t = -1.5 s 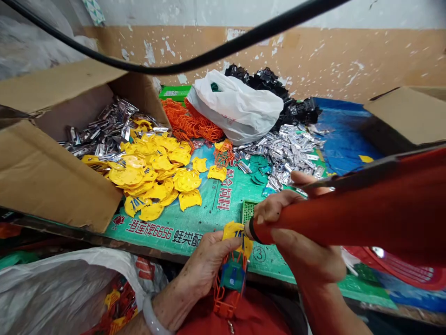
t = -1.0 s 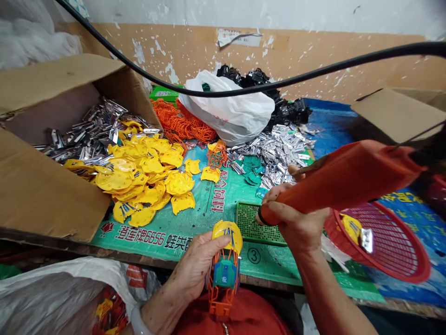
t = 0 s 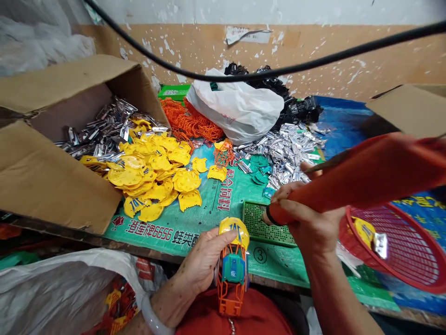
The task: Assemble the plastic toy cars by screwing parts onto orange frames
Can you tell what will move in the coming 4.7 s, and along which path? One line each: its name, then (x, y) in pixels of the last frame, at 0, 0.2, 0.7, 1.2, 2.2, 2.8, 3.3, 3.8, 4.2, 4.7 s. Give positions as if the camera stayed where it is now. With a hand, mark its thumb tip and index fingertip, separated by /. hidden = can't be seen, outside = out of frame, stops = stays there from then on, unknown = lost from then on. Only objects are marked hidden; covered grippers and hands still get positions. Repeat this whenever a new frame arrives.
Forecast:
orange electric screwdriver: (355, 179) (367, 202) (354, 211) (348, 207) (374, 198) (340, 182) (335, 184) (362, 179) (367, 220) (354, 212)
toy car with yellow hood: (233, 267) (233, 267) (233, 267) (233, 267) (232, 268) (232, 272) (236, 271) (239, 275) (245, 273) (244, 272)
left hand: (243, 231)/(243, 236) (243, 231)/(242, 234) (241, 229)/(239, 234) (241, 229)/(239, 233) (242, 232)/(241, 238) (243, 237)/(245, 243) (243, 240)/(246, 246) (245, 245)/(247, 253) (251, 253)/(254, 251) (250, 248)/(248, 243)
right hand: (280, 199)/(292, 184) (309, 212)/(333, 163) (290, 231)/(309, 171) (279, 230)/(293, 180) (291, 213)/(323, 165) (274, 202)/(282, 201) (271, 202)/(281, 199) (285, 201)/(296, 198) (325, 240)/(345, 181) (294, 234)/(308, 169)

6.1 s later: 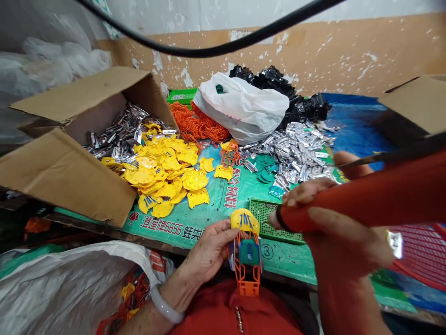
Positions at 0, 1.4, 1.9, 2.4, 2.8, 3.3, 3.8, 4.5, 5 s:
orange electric screwdriver: (373, 198) (370, 104) stops
toy car with yellow hood: (247, 252) (191, 252) hidden hidden hidden hidden hidden hidden hidden
orange plastic car frame: (231, 154) (231, 154) (231, 154) (231, 154) (229, 150) (219, 168) (228, 206) (230, 218) (232, 220)
teal plastic roof piece: hidden hidden hidden hidden hidden hidden (237, 193) (257, 215) (248, 219)
left hand: (245, 229)/(248, 230) (185, 221)/(185, 220) unknown
right hand: (307, 204)/(338, 156) (251, 175)/(250, 169) (246, 169)/(248, 163) (245, 163)/(248, 158) (246, 166)/(249, 161) (241, 160)/(243, 159) (241, 202)/(241, 205) (251, 225)/(256, 198) (247, 226)/(244, 203)

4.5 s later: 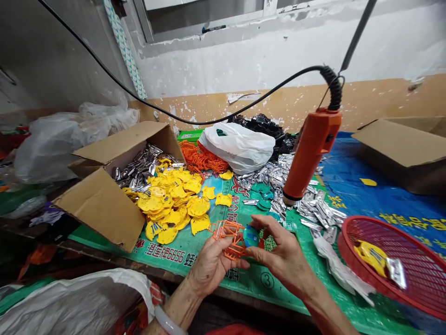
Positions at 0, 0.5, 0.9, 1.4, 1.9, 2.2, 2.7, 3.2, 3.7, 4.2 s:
orange electric screwdriver: (310, 156) (310, 156) (310, 156) (310, 156) (310, 156) (310, 156) (285, 153) (307, 197) (302, 198) (300, 199)
orange plastic car frame: (229, 239) (230, 241) (229, 245) (232, 246) (231, 247) (238, 258) (240, 268) (245, 271) stops
teal plastic roof piece: (252, 236) (244, 241) (241, 243) (243, 246) (240, 248) (239, 253) (243, 266) (246, 267) stops
left hand: (235, 236)/(240, 229) (240, 235)/(246, 230) (237, 235)/(243, 227) (237, 236)/(244, 230) (247, 253)/(248, 238) (246, 257)/(243, 248) (248, 271)/(247, 264) (253, 272)/(251, 266) stops
right hand: (248, 247)/(250, 220) (244, 249)/(240, 225) (244, 251)/(239, 222) (245, 253)/(240, 225) (242, 259)/(240, 230) (298, 214)/(329, 187) (260, 169)/(266, 152) (270, 207)/(278, 198) (268, 210)/(275, 205) (267, 210)/(276, 203)

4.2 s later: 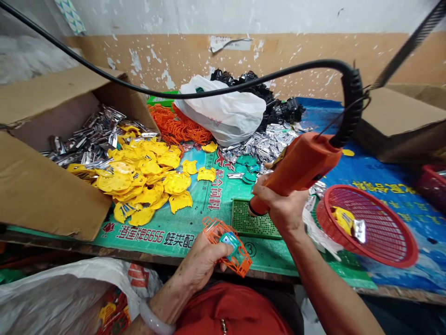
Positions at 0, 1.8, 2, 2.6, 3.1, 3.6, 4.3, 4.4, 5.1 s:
orange electric screwdriver: (296, 171) (300, 211) (309, 208) (324, 171) (310, 173) (308, 174) (351, 183) (351, 198) (322, 196)
left hand: (235, 248)/(232, 241) (235, 249)/(235, 246) (236, 250)/(235, 246) (239, 248)/(234, 247) (237, 247)/(235, 239) (234, 245)/(231, 236) (230, 238)/(227, 228) stops
right hand: (254, 185)/(264, 177) (229, 233)/(246, 199) (231, 239)/(247, 211) (270, 186)/(281, 185) (262, 187)/(271, 188) (258, 186)/(269, 189) (292, 193)/(308, 181) (304, 205)/(323, 173) (281, 212)/(292, 162)

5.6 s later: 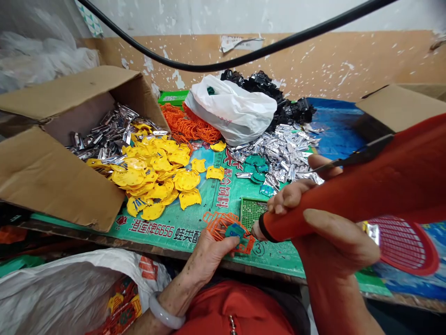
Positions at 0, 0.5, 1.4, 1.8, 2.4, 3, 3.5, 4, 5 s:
orange electric screwdriver: (362, 189) (364, 183) (358, 184) (356, 186) (351, 195) (353, 198) (352, 198) (355, 199) (369, 205)
orange plastic car frame: (230, 233) (231, 233) (232, 237) (233, 241) (231, 240) stops
left hand: (239, 238)/(241, 227) (241, 242)/(245, 231) (244, 239)/(243, 233) (245, 238)/(243, 230) (239, 236)/(238, 232) (240, 237)/(238, 233) (240, 234)/(238, 231) (240, 234)/(234, 235) (239, 230)/(238, 228)
right hand: (308, 208)/(314, 162) (302, 206)/(311, 160) (291, 207)/(306, 176) (282, 210)/(295, 185) (283, 211)/(304, 169) (286, 214)/(301, 171) (288, 214)/(302, 169) (287, 216)/(300, 183) (284, 221)/(298, 180)

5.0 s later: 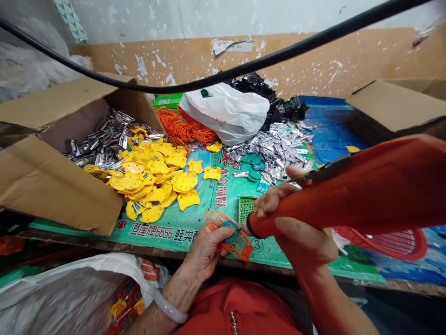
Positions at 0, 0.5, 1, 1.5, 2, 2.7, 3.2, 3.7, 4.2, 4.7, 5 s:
orange electric screwdriver: (348, 194) (327, 175) (320, 177) (318, 176) (351, 195) (342, 194) (341, 196) (343, 206) (333, 211) (331, 143) (332, 89)
orange plastic car frame: (229, 235) (224, 232) (225, 232) (231, 234) (232, 233) (233, 233) (233, 233) (231, 235) (231, 238) (214, 230) (219, 228)
teal plastic roof piece: (231, 231) (227, 229) (227, 230) (233, 228) (234, 227) (235, 227) (235, 228) (234, 229) (232, 228) (216, 225) (223, 222)
left hand: (236, 227)/(237, 226) (234, 229)/(232, 220) (233, 228)/(232, 223) (231, 227)/(233, 227) (232, 223)/(234, 226) (232, 224)/(234, 225) (232, 225)/(233, 229) (230, 224)/(234, 226) (229, 223)/(233, 228) (214, 215)/(219, 212) (220, 226)/(220, 208)
right hand: (275, 213)/(287, 175) (274, 190)/(282, 191) (269, 191)/(278, 192) (269, 190)/(279, 190) (310, 213)/(318, 163) (289, 213)/(303, 168) (284, 215)/(295, 169) (270, 233)/(284, 182) (285, 233)/(293, 190) (287, 173)/(335, 145) (235, 174)/(234, 169)

